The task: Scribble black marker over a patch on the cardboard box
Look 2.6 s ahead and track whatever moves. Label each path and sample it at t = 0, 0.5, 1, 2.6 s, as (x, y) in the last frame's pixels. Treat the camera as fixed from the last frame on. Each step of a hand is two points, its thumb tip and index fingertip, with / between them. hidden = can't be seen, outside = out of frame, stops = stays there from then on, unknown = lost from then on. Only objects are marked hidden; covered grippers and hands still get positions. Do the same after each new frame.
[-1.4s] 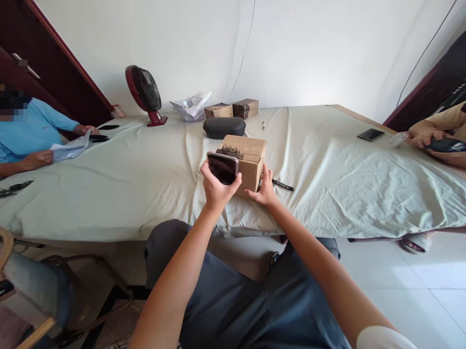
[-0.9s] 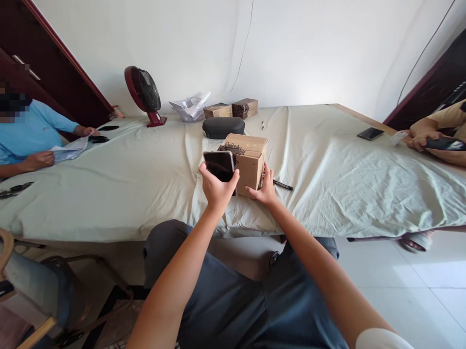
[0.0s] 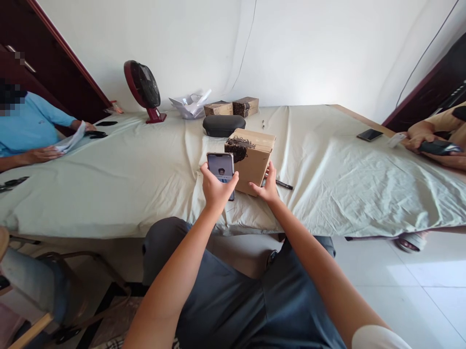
cardboard box with black scribbled corner: (250, 163) (250, 164) (236, 167) (253, 147)
black smartphone: (221, 172) (201, 181) hidden (204, 187)
left hand: (235, 173)/(212, 163) (213, 179)/(199, 173) (230, 169)/(217, 146) (208, 152)/(227, 159)
right hand: (248, 184)/(270, 159) (254, 181)/(268, 159) (254, 189)/(260, 161) unknown

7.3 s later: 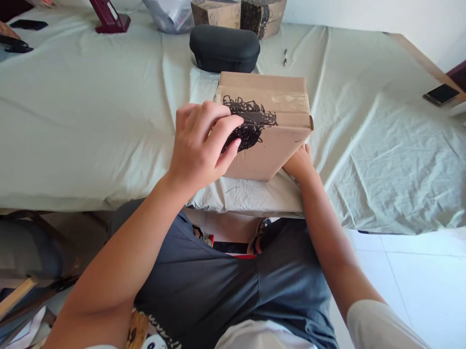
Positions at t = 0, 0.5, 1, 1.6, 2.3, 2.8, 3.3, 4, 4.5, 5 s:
cardboard box with black scribbled corner: (262, 126) (262, 127) (260, 128) (259, 126) (259, 125) (258, 119) (253, 121) stops
black marker pen: hidden hidden hidden (347, 148) (322, 176) (274, 175) hidden hidden hidden (291, 149)
left hand: (237, 145)/(247, 122) (234, 144)/(244, 121) (236, 143)/(243, 122) (243, 145)/(248, 117) (242, 138)/(252, 121) (239, 138)/(244, 106) (240, 136)/(239, 124) (240, 137)/(236, 123) stops

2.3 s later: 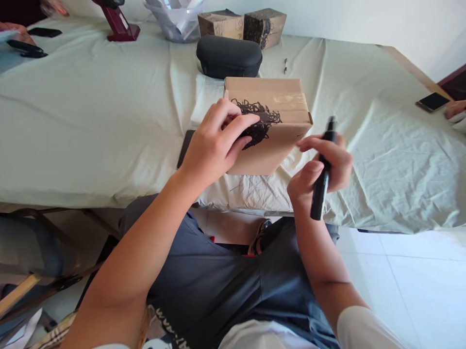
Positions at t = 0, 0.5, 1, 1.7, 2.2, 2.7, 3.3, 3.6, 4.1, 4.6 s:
black marker pen: (323, 170) (280, 171) hidden hidden hidden (292, 151) (300, 179) (297, 169) (288, 167) (286, 167)
black marker cap: hidden hidden hidden hidden hidden hidden (279, 174) (277, 160) (267, 152) (269, 156)
left hand: (249, 137)/(258, 121) (248, 136)/(253, 107) (247, 135)/(247, 124) (247, 136)/(245, 123) (246, 137)/(242, 123) (248, 138)/(243, 124) (287, 187)/(290, 168) (276, 163)/(273, 157) (270, 153)/(268, 147) (273, 155)/(273, 153)
right hand: (311, 164)/(306, 130) (267, 156)/(266, 147) unknown

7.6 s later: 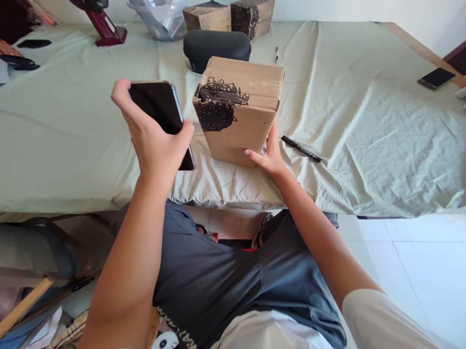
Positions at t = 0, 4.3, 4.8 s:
cardboard box with black scribbled corner: (239, 110) (294, 91) (241, 154)
left hand: (186, 123)/(143, 81) (223, 141)/(225, 114) (200, 111)/(229, 140)
right hand: (240, 152)/(271, 107) (313, 133)/(357, 84) (246, 205)/(237, 205)

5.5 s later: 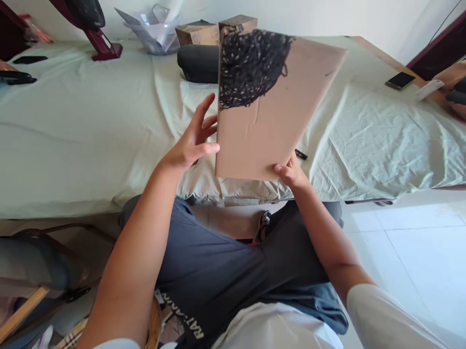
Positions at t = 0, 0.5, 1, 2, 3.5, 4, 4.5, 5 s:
cardboard box with black scribbled corner: (268, 105) (244, 121) (248, 122) (233, 126) (225, 108) (223, 107) (223, 111) (220, 113)
black marker pen: (300, 154) (300, 154) (300, 154) (287, 144) (237, 145) (239, 143) (337, 130) (269, 136)
left hand: (215, 148)/(219, 100) (216, 126)/(215, 107) (222, 127)/(213, 115) (216, 129)/(209, 119) (205, 103)/(209, 104) (206, 108)/(209, 106) (195, 105)/(195, 99) (192, 104)/(194, 99)
right hand: (274, 169)/(272, 124) (259, 170)/(284, 117) unknown

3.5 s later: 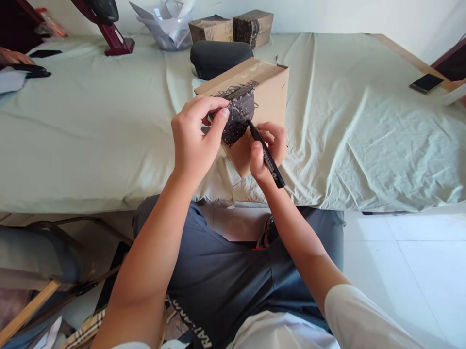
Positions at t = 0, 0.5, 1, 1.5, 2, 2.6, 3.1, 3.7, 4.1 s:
cardboard box with black scribbled corner: (248, 111) (246, 110) (246, 115) (241, 116) (239, 117) (241, 119) (232, 118) stops
black marker pen: (267, 155) (272, 156) (371, 141) (286, 141) (289, 141) (286, 147) (329, 174) (375, 165) (355, 167)
black marker cap: hidden hidden (283, 141) (283, 141) (283, 140) (288, 141) (303, 144) hidden (330, 125)
left hand: (229, 107)/(231, 107) (228, 111)/(231, 110) (218, 108)/(216, 101) (214, 108)/(216, 101) (216, 110)/(215, 104) (226, 119)/(217, 100) unknown
right hand: (257, 145)/(251, 125) (265, 141)/(258, 142) (355, 120)/(344, 123) (275, 147)/(272, 139) (281, 146)/(277, 139) (284, 151)/(273, 143) (290, 177)/(298, 168) (382, 152)/(348, 135) (327, 167)/(308, 165)

